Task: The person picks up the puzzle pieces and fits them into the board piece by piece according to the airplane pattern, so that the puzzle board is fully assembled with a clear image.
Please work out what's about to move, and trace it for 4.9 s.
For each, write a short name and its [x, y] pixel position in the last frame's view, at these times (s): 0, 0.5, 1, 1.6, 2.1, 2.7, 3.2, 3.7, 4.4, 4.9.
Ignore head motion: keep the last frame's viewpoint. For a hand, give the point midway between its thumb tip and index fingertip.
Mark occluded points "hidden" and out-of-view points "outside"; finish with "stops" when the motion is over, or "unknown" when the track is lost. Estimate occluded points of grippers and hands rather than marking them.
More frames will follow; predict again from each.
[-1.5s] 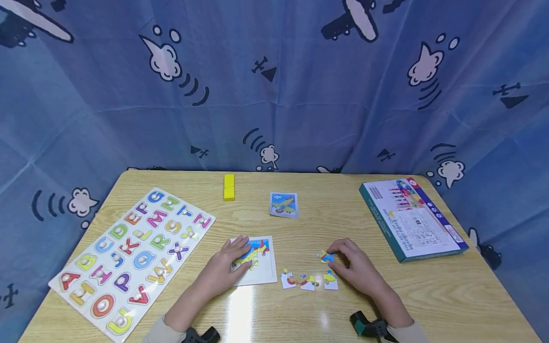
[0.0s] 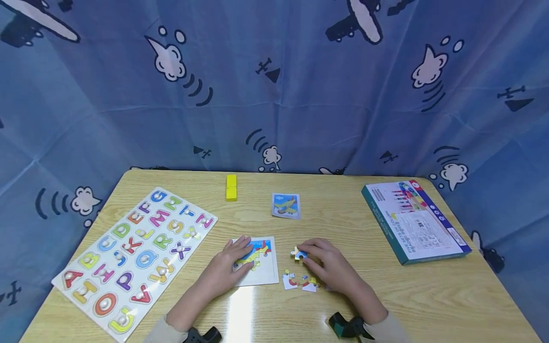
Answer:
blue and yellow puzzle piece: [299, 254] [276, 256] [265, 259] [265, 260] [265, 259] stops
right hand: [309, 252] [286, 254] [274, 256] [274, 257] [274, 257] [276, 253] [283, 260] [297, 281] [297, 280] [294, 277]

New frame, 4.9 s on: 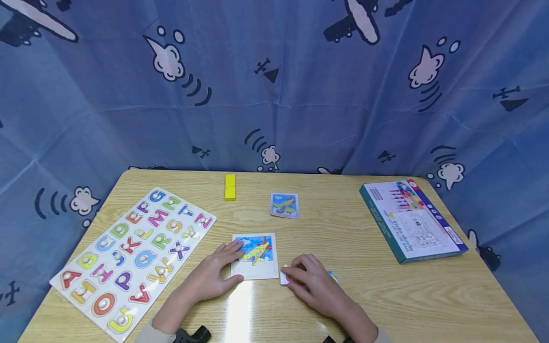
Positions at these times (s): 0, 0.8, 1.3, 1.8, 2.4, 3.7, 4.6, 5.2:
white and red corner puzzle piece: [286, 277] [253, 271] [240, 269] stops
red, yellow and white puzzle piece: hidden [311, 281] [311, 281] [311, 281] [311, 281] [308, 281] [305, 277] [279, 277]
right hand: [293, 275] [260, 270] [250, 268] [249, 267] [251, 264] [314, 280] [313, 277] [287, 276]

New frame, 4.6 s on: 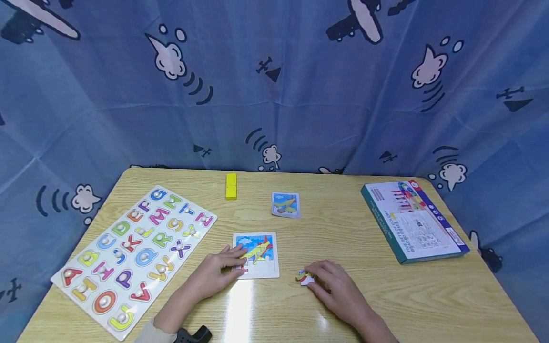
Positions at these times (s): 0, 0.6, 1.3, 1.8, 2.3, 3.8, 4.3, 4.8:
red, yellow and white puzzle piece: [305, 277] [279, 277] [253, 269] stops
left hand: [256, 265] [256, 265] [255, 264] [255, 265] [256, 266] [264, 273] unknown
right hand: [314, 277] [287, 276] [262, 266] [262, 266] [263, 266] [325, 274] [336, 280] [334, 280]

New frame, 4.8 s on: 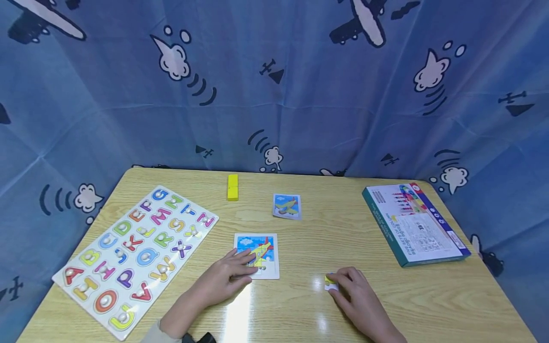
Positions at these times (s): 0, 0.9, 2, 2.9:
yellow and white corner puzzle piece: [331, 282] [300, 270] [268, 268] hidden
right hand: [335, 282] [305, 270] [274, 269] unknown

